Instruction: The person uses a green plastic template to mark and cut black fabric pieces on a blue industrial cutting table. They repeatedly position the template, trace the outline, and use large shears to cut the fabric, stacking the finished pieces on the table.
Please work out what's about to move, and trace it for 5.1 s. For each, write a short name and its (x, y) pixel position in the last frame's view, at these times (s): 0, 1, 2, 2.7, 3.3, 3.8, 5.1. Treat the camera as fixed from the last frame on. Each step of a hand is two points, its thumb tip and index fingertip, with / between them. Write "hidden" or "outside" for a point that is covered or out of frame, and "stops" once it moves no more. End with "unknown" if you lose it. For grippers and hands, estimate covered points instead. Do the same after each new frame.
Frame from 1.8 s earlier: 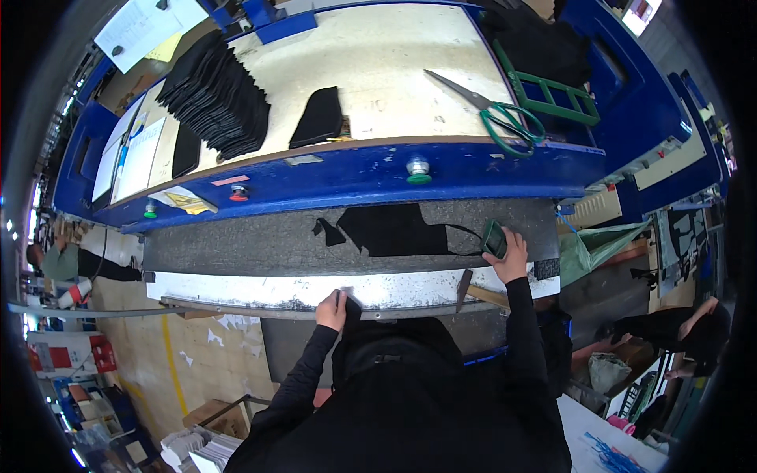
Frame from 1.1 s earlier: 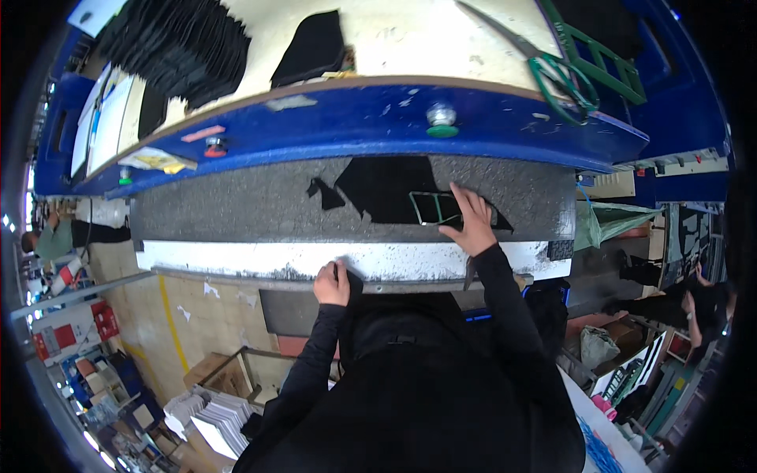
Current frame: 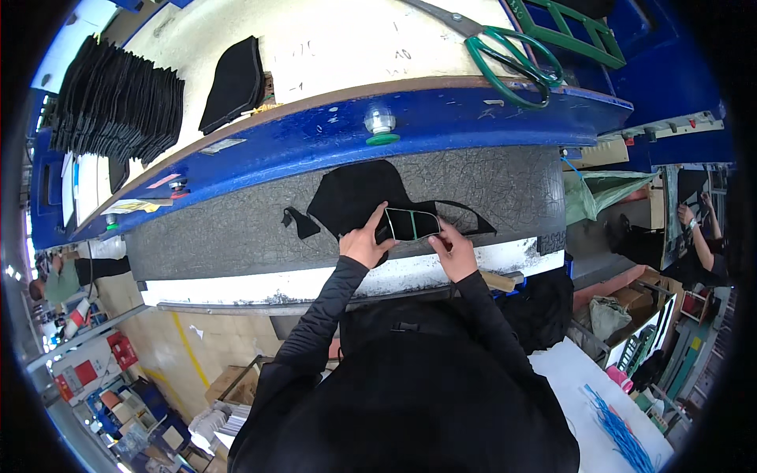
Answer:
green cutting template: (413, 223) (405, 203) stops
small stack of black fabric pieces: (381, 236) (346, 255) (342, 256) (346, 263) (338, 242) (121, 272) (164, 264)
left hand: (394, 242)/(384, 201) (355, 249)/(346, 242) (331, 238)/(324, 241) (337, 245)/(332, 248) (329, 225)/(328, 228) (108, 264)/(118, 267) (154, 251)/(154, 249)
right hand: (432, 239)/(437, 220) (454, 211)/(455, 201) (402, 272)/(403, 257) (397, 257)/(407, 255) (407, 229)/(415, 232) (297, 252)/(297, 245) (371, 218)/(369, 223)

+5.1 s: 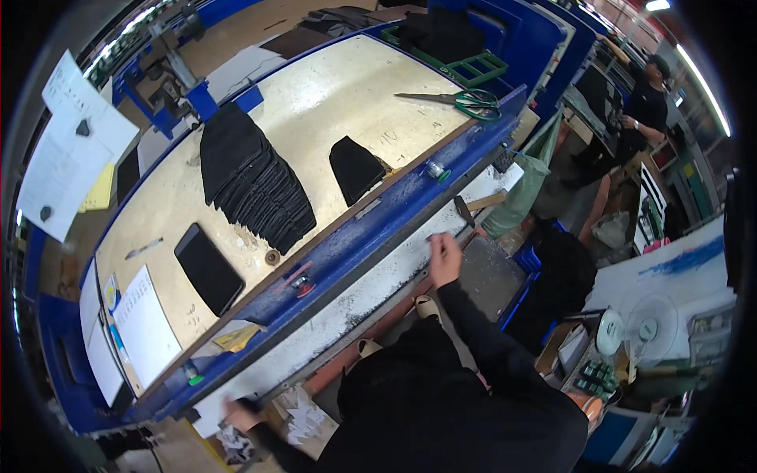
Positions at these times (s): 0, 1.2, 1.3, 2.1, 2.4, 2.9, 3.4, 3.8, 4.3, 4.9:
green cutting template: (445, 211) (445, 211) (445, 211) (445, 211) (445, 211) (445, 211) (422, 232) (470, 194) stops
small stack of black fabric pieces: (247, 406) (364, 313) (367, 315) hidden hidden hidden (435, 293) (470, 305) (455, 275) (437, 280)
left hand: (231, 396)/(229, 396) (353, 303)/(349, 309) (354, 302)/(350, 308) (425, 228)/(417, 241) (425, 241)/(417, 245) (423, 241)/(419, 247) (432, 280)/(427, 282) (479, 299)/(473, 296) (460, 271)/(467, 268) (414, 283)/(426, 259)
right hand: (428, 238)/(427, 245) (436, 270)/(428, 252) (438, 269)/(429, 251) (492, 239)/(481, 228) (482, 240)/(473, 231) (485, 249)/(482, 235) (425, 251)/(410, 225) (468, 209)/(469, 185) (447, 239)/(438, 227) (457, 228)/(451, 211)

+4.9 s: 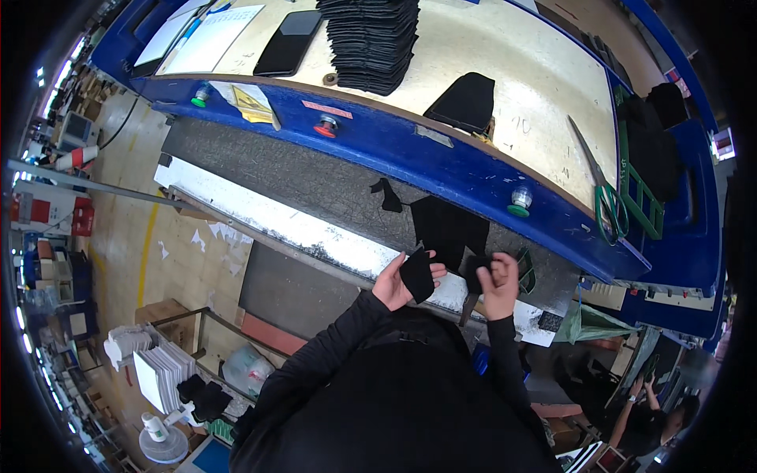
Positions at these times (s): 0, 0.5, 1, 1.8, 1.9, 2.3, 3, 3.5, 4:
green cutting template: (524, 271) (524, 271) (524, 271) (524, 271) (524, 271) (524, 271) (524, 271) (524, 271) (497, 259)
small stack of black fabric pieces: (416, 274) (428, 288) (430, 291) (430, 307) (430, 308) (430, 314) (431, 318) (417, 289) (386, 289)
left hand: (401, 251)/(433, 252) (405, 252)/(446, 264) (411, 258)/(446, 268) (410, 268)/(453, 284) (412, 267)/(456, 282) (427, 276)/(457, 291) (430, 274)/(457, 292) (419, 301)/(433, 274) (384, 293)/(383, 274)
right hand: (479, 270)/(494, 255) (434, 283)/(444, 271) (435, 285)/(445, 275) (443, 327)/(444, 324) (445, 333)/(445, 328) (445, 307)/(447, 301) (445, 311)/(445, 305) (489, 283)/(499, 270) (492, 277)/(508, 250)

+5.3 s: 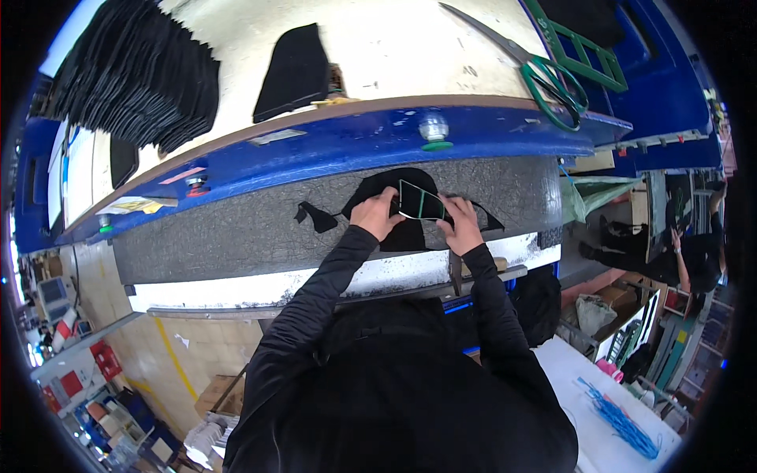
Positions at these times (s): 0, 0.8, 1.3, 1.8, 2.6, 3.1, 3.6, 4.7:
green cutting template: (421, 202) (421, 196) (419, 197) (417, 191) (419, 203) (431, 192) (444, 182) (417, 206)
small stack of black fabric pieces: (392, 206) (381, 282) (367, 224) (389, 185) (382, 198) (340, 256) (338, 254) (344, 295)
left hand: (403, 217)/(396, 195) (383, 280)/(394, 251) (385, 234)/(376, 204) (400, 203)/(400, 176) (390, 209)/(388, 177) (340, 268)/(334, 243) (345, 256)/(334, 244) (350, 296)/(345, 283)
right hand: (441, 224)/(441, 196) (412, 197)/(399, 187) (437, 198)/(443, 201) (433, 218)/(438, 210) (436, 230)/(440, 220) (430, 144)/(424, 146) (400, 270)/(405, 246) (411, 227)/(426, 193)

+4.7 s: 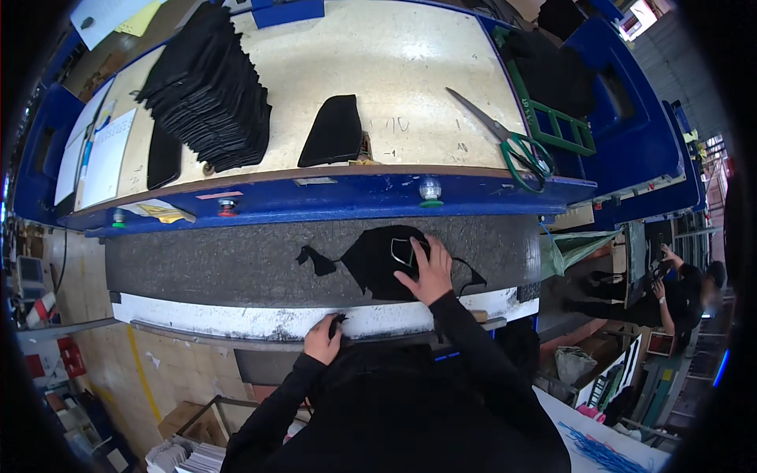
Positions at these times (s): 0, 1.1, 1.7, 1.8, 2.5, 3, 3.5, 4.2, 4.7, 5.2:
green cutting template: (408, 252) (474, 255) stops
black fabric sheet: (378, 261) (391, 281) (393, 281) (395, 279) (391, 283) (371, 275) (371, 275) (371, 275) (381, 272) (385, 269)
small stack of black fabric pieces: (335, 326) (381, 254) (385, 253) (383, 251) (369, 249) (376, 309) (385, 319) (381, 329) (337, 285) (353, 262)
small black fabric piece: hidden (408, 255) (454, 254) (487, 255) (479, 288) (395, 320) (398, 304) hidden hidden hidden
left hand: (341, 328)/(337, 317) (386, 263)/(387, 245) (387, 260)/(387, 243) (386, 260)/(387, 246) (381, 255)/(380, 235) (361, 277)/(394, 275) (366, 295)/(400, 291) (351, 294)/(404, 298) (345, 284)/(344, 273) (356, 266)/(353, 252)
right hand: (401, 270)/(417, 241) (409, 262)/(410, 256) (468, 255)/(474, 265) (483, 253)/(489, 261) (475, 288)/(483, 276) (393, 315)/(386, 310) (404, 307)/(405, 288) (395, 320)/(398, 314) (422, 272)/(424, 260) (447, 282)/(449, 266)

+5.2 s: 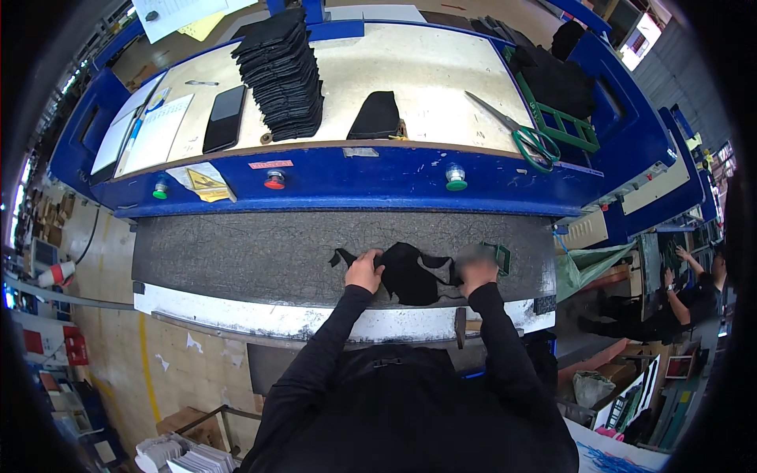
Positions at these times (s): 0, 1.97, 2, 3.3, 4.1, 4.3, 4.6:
green cutting template: (498, 258) (418, 280) (417, 280) (416, 286) (416, 287) stops
small stack of black fabric pieces: (378, 263) (377, 311) (376, 316) (393, 280) (386, 286) stops
left hand: (382, 267)/(379, 253) (372, 318)/(382, 286) (366, 323)/(380, 291) (402, 293)/(402, 266) (394, 292)/(394, 272) (393, 293)/(394, 274) (393, 299)/(395, 280)
right hand: (468, 286)/(469, 270) (432, 283)/(432, 271) (432, 281)/(432, 270) (426, 311)/(434, 297) (433, 309)/(436, 301) (433, 310)/(437, 303) (433, 316)/(437, 308)

